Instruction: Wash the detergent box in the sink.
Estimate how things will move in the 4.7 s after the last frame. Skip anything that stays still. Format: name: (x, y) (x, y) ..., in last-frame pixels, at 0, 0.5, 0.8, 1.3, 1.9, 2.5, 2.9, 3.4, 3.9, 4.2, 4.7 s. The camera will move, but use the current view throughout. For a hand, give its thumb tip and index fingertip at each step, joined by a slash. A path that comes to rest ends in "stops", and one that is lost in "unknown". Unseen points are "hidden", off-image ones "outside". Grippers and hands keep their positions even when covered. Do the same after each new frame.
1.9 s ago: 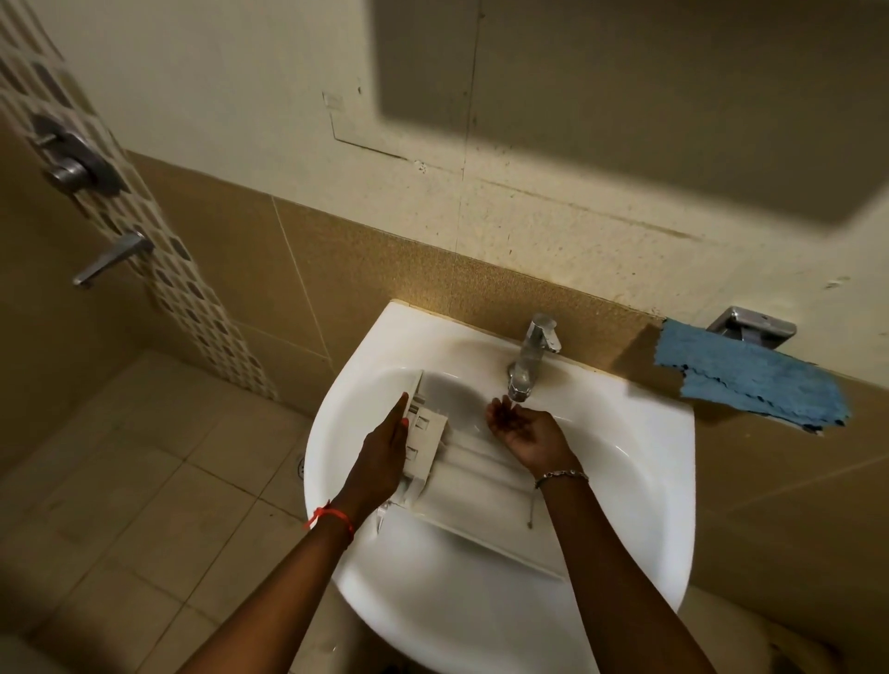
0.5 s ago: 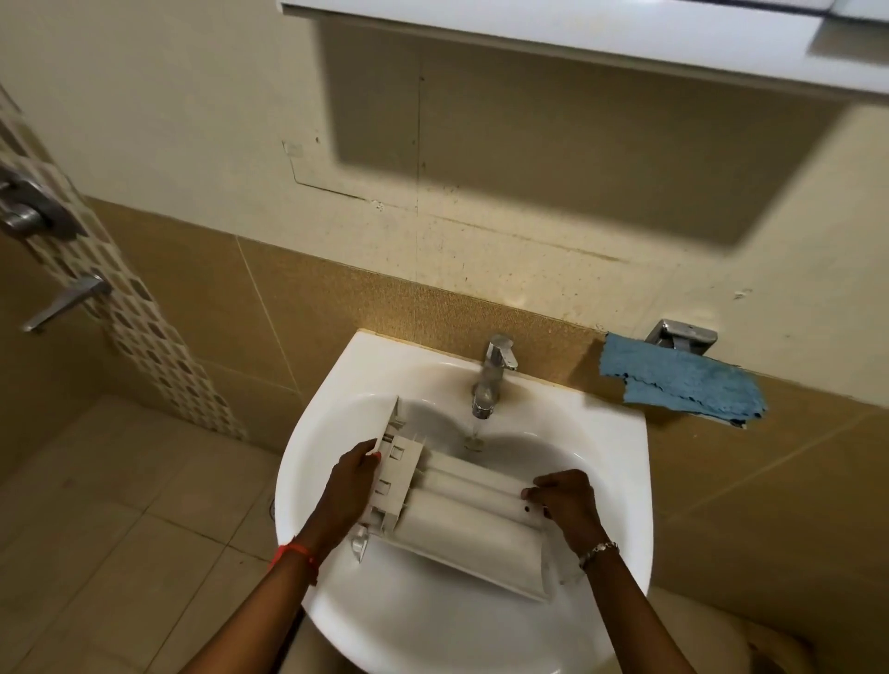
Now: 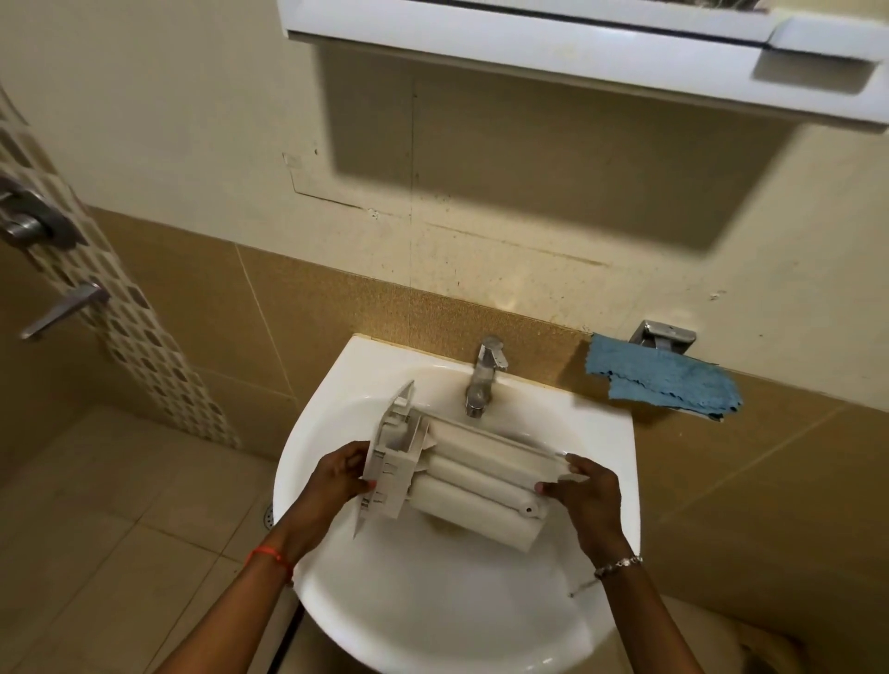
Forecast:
white Whirlpool detergent drawer: (458, 477) (457, 485) (447, 484) (443, 482) (443, 481) (450, 481) (446, 487) (479, 511) (464, 516) (461, 513) (464, 529)
left hand: (368, 490)/(385, 455) (363, 522)/(377, 477) (363, 519)/(376, 475) (376, 507)/(377, 465) (379, 422)/(381, 419) (377, 425)/(390, 429) (390, 447)/(401, 461) (401, 495)/(395, 504) (398, 494)/(401, 507) (391, 496)/(397, 519) (389, 514)/(395, 520)
right hand: (531, 491)/(556, 464) (542, 447)/(551, 443) (501, 424)/(486, 409) (470, 419)/(468, 406) (464, 409)/(454, 421) (489, 472)/(495, 460) (503, 516)/(508, 498) (501, 569)/(490, 554) (477, 425)/(463, 421) (450, 422)/(453, 415) (428, 461)/(418, 475)

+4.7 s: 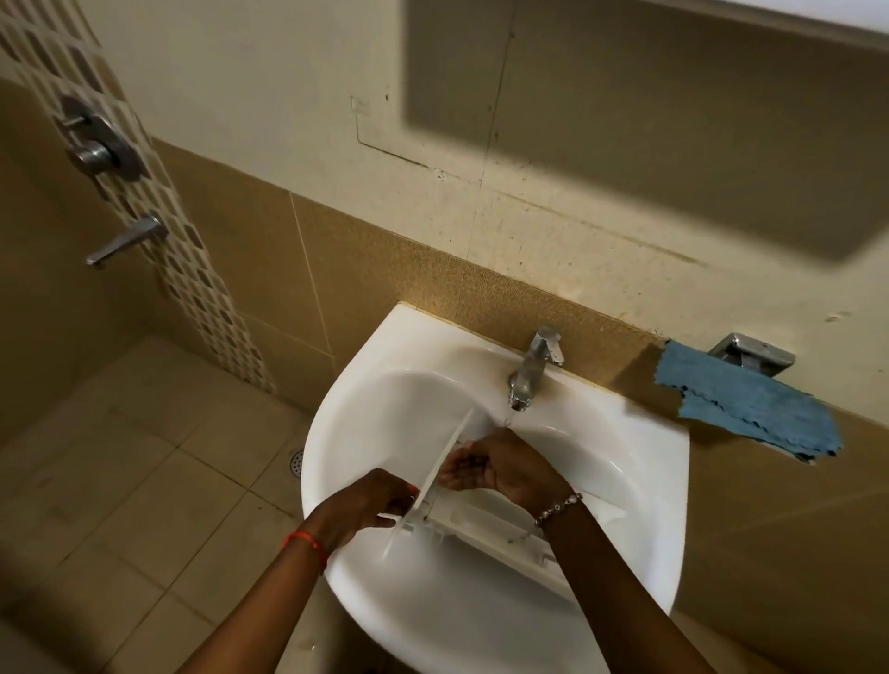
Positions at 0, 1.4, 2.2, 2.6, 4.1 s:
white Whirlpool detergent drawer: (492, 525) (419, 507) (428, 516) (440, 512) (459, 533)
left hand: (416, 496)/(421, 502) (387, 429)/(381, 443) (382, 431)/(383, 447) (382, 428)/(373, 448) (419, 438)/(415, 454)
right hand: (463, 449)/(452, 462) (475, 456)/(449, 434) (529, 431)/(513, 426) (501, 420)/(500, 407) (529, 423)/(506, 423)

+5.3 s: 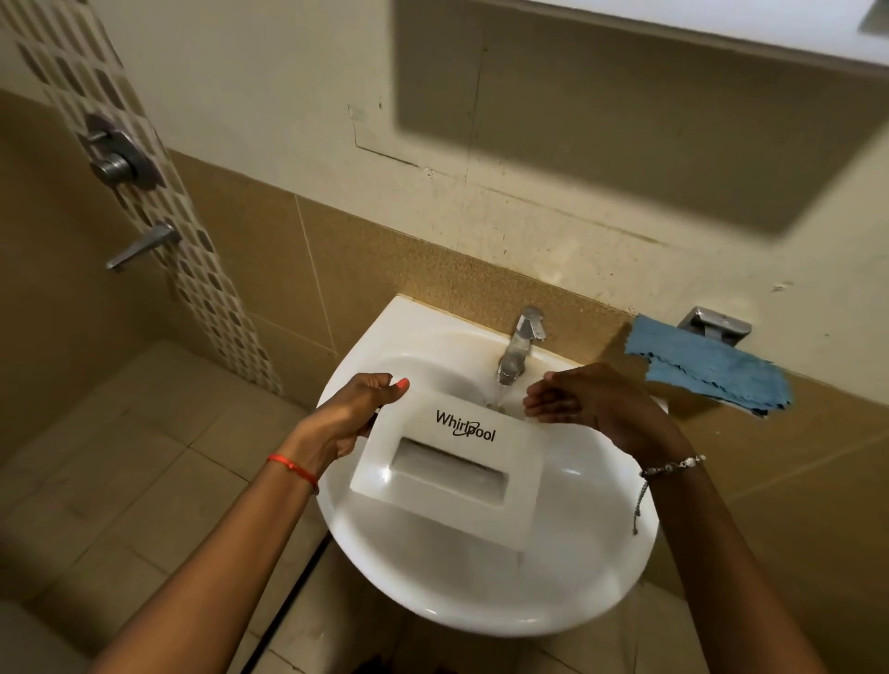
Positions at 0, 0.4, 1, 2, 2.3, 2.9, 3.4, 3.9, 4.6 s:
white Whirlpool detergent drawer: (453, 466) (452, 434) (468, 425) (465, 471) (441, 491) (435, 505) (431, 508) (462, 463) (489, 405)
left hand: (409, 382)/(380, 393) (411, 356)/(392, 370) (420, 350)/(415, 366) (430, 380)/(440, 394) (404, 415)/(409, 431) (399, 427)/(402, 442) (397, 428)/(403, 441) (425, 381)/(433, 396) (432, 349)/(443, 341)

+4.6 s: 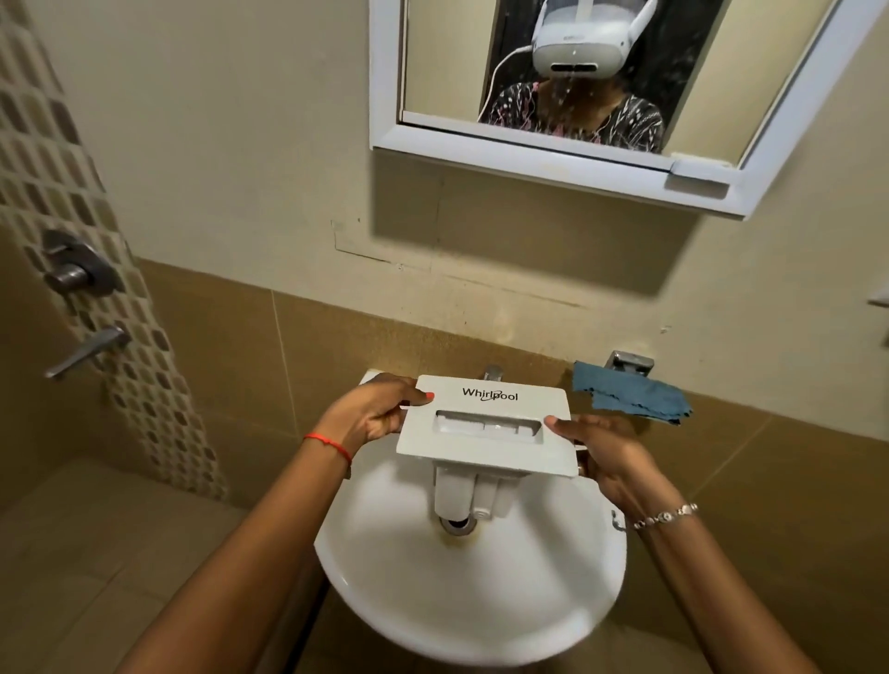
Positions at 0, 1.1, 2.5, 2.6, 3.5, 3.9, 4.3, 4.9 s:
white Whirlpool detergent drawer: (485, 442) (505, 385) (480, 493) (478, 515) (518, 542) (521, 449) (521, 428) (521, 423)
left hand: (431, 404)/(439, 396) (449, 320)/(463, 312) (409, 493)/(441, 435) (407, 517)/(440, 458) (434, 543)/(458, 478) (449, 437)/(440, 397) (459, 390)/(452, 349) (459, 373)/(460, 328)
right hand: (542, 423)/(549, 421) (590, 337)/(580, 343) (540, 541)/(528, 483) (534, 567)/(525, 505) (574, 564)/(579, 504) (586, 447)/(588, 431) (590, 398)/(588, 400) (588, 388)/(599, 394)

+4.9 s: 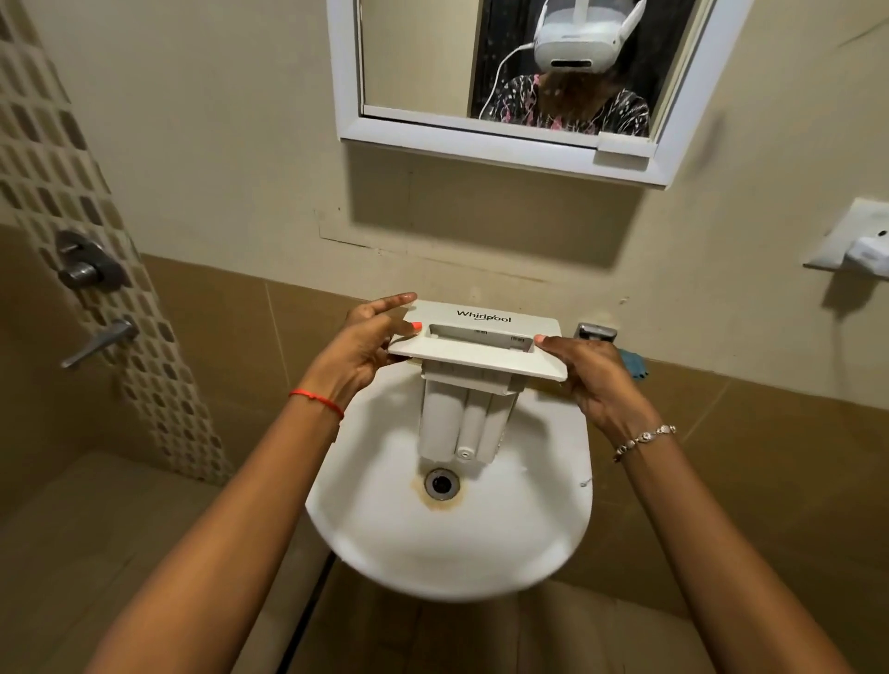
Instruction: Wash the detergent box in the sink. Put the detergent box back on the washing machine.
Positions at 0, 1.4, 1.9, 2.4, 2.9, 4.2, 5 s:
white Whirlpool detergent drawer: (474, 375) (448, 408) (224, 499) hidden hidden hidden hidden
left hand: (418, 333)/(419, 294) (363, 431)/(365, 390) (82, 569)/(87, 500) unknown
right hand: (532, 343)/(540, 347) (514, 431)/(511, 400) (310, 527)/(304, 487) outside unknown

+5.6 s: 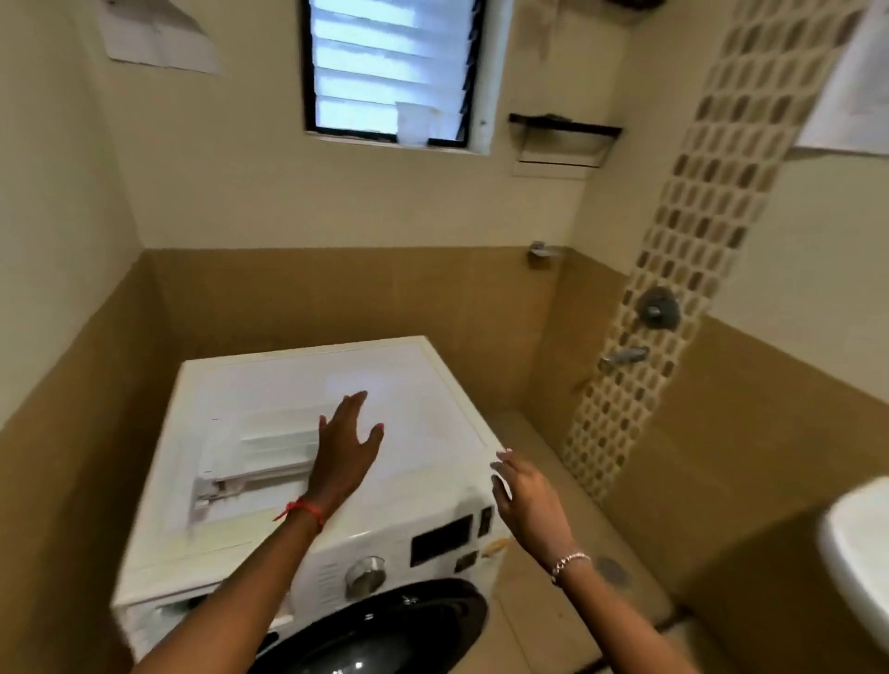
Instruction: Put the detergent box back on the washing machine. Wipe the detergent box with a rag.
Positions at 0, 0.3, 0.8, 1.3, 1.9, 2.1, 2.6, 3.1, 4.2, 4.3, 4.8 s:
blue rag: outside outside outside outside outside outside outside outside (639, 477) (580, 472) (383, 483)
left hand: (378, 423)/(363, 389) (597, 483)/(587, 447) outside outside outside outside outside outside (600, 467)/(596, 454) (536, 464)/(533, 453) (262, 491)/(265, 482)
right hand: (495, 497)/(491, 480) (669, 533)/(661, 524) outside outside outside outside outside outside (675, 483)/(629, 470) (629, 487)/(572, 465) (388, 483)/(370, 477)

